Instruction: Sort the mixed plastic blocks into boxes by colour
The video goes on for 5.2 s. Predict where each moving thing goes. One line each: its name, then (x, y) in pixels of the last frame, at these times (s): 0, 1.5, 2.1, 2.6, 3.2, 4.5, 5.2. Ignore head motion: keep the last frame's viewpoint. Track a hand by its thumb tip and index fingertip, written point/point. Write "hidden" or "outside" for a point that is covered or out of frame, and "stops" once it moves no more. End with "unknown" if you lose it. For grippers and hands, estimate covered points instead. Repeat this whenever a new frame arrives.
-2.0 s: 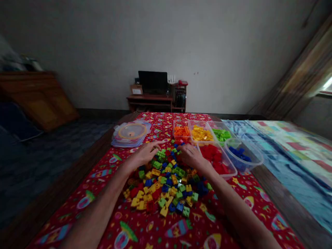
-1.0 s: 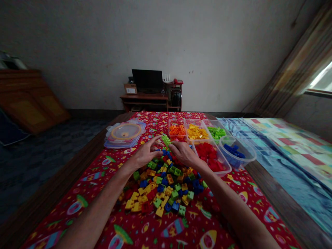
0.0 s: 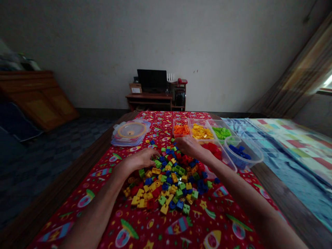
bunch of blue blocks: hidden hidden hidden hidden (177, 141) (181, 140) (214, 127)
left hand: (154, 164)/(161, 159) (165, 145)/(166, 139) (154, 147)/(153, 143) (159, 148)/(162, 146) (169, 158)/(168, 155) (173, 150)/(171, 145) (171, 147)/(173, 139)
right hand: (179, 146)/(177, 148) (165, 150)/(165, 148) (210, 126)/(210, 124) unknown

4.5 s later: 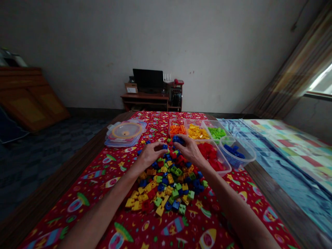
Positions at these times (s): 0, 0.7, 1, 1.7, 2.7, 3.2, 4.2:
pile of mixed plastic blocks: (165, 182) (165, 182) (165, 182) (164, 177) (167, 170) (170, 165) (170, 167)
bunch of blue blocks: (177, 140) (210, 127) hidden hidden hidden hidden hidden
left hand: (169, 151)/(167, 146) (167, 147)/(169, 140) (149, 141)/(151, 139) (148, 140)/(153, 139) (163, 177)/(158, 154) (155, 148)/(159, 141) (159, 156)/(161, 155)
right hand: (174, 143)/(171, 139) (206, 130)/(204, 125) (238, 136)/(239, 134) (130, 241)/(123, 230) (173, 181)/(167, 169) (167, 187)/(159, 183) (181, 158)/(182, 160)

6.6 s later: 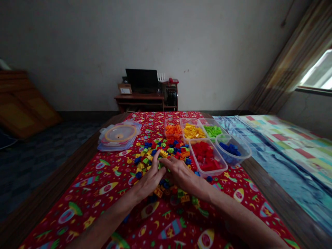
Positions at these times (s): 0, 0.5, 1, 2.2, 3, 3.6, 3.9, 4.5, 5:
bunch of green blocks: (161, 165) (212, 119) hidden hidden hidden hidden hidden hidden hidden
bunch of green blocks: hidden hidden hidden (179, 150) (159, 157) (206, 123) hidden hidden hidden
left hand: (167, 165)/(161, 150) (169, 170)/(175, 161) (193, 206)/(198, 202) (153, 158)/(156, 154) (158, 161)/(157, 155) (153, 158)/(156, 153) (149, 156)/(153, 154) (145, 163)/(152, 159) (147, 158)/(152, 148)
right hand: (167, 174)/(159, 168) (209, 121)/(209, 118) (196, 135)/(194, 133) (179, 151)/(175, 152) (161, 160)/(158, 156) (202, 126)/(201, 124) (206, 123)/(206, 119) (170, 168)/(165, 168) (173, 166)/(171, 166)

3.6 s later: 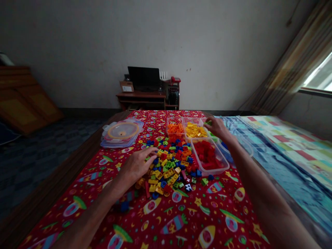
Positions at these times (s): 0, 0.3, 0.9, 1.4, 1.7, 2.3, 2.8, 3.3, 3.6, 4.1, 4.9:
square blue block: (124, 206) (124, 206) (124, 206) (124, 206) (124, 206) (124, 206) (124, 206) (126, 206) (131, 203) (142, 195) (142, 195)
bunch of green blocks: hidden hidden hidden hidden (160, 156) (180, 145) (207, 126) hidden hidden hidden hidden
left hand: (156, 156)/(159, 151) (152, 154)/(156, 152) (148, 160)/(154, 156) (150, 155)/(155, 146) (158, 156)/(158, 141) (159, 155)/(161, 145) (153, 153)/(157, 148) (135, 214)/(129, 184) (163, 178)/(154, 154) (152, 149)/(153, 147) (155, 154)/(157, 151)
right hand: (204, 125)/(204, 124) (209, 123)/(208, 119) (173, 166)/(168, 166) (175, 164)/(173, 164) (172, 164)/(171, 162) (180, 149)/(183, 149) (201, 126)/(202, 122) (167, 184)/(162, 172) (169, 171)/(162, 163) (162, 155)/(158, 154) (162, 148)/(163, 151)

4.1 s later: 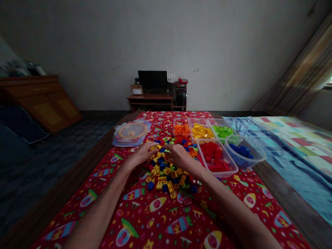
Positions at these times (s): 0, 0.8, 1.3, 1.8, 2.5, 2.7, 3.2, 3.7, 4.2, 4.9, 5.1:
bunch of yellow blocks: hidden hidden (156, 156) (159, 148) (197, 124) hidden hidden hidden hidden hidden hidden
bunch of yellow blocks: hidden hidden hidden hidden hidden hidden (159, 157) (164, 151) (167, 153) (201, 123) hidden
left hand: (158, 149)/(160, 146) (161, 153)/(163, 151) (157, 160)/(160, 157) (163, 152)/(163, 143) (155, 157)/(158, 150) (156, 162)/(160, 154) (157, 159)/(161, 156) (163, 152)/(164, 154) (166, 151)/(163, 153) (156, 147)/(159, 147) (153, 147)/(156, 144)
right hand: (168, 155)/(164, 153) (168, 148)/(169, 151) (174, 161)/(170, 162) (166, 156)/(160, 147) (196, 122)/(195, 118) (182, 141)/(180, 143) (172, 160)/(171, 164) (169, 156)/(164, 150) (168, 156)/(167, 158) (200, 119)/(198, 115) (182, 131)/(180, 133)

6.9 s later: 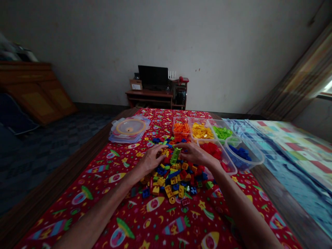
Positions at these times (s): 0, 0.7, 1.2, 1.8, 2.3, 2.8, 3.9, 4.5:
bunch of green blocks: (176, 154) (176, 154) (198, 134) hidden hidden hidden hidden hidden
left hand: (166, 154)/(169, 148) (171, 163)/(170, 155) (168, 157)/(169, 159) (169, 157)/(171, 157) (173, 164)/(174, 159) (171, 159)/(172, 159) (186, 194)/(195, 176) (169, 158)/(171, 157)
right hand: (181, 155)/(173, 147) (178, 157)/(174, 154) (200, 137)/(195, 133) (203, 134)/(200, 132) (187, 155)/(184, 154) (186, 155)/(182, 157) (204, 143)/(201, 141) (192, 156)/(189, 158)

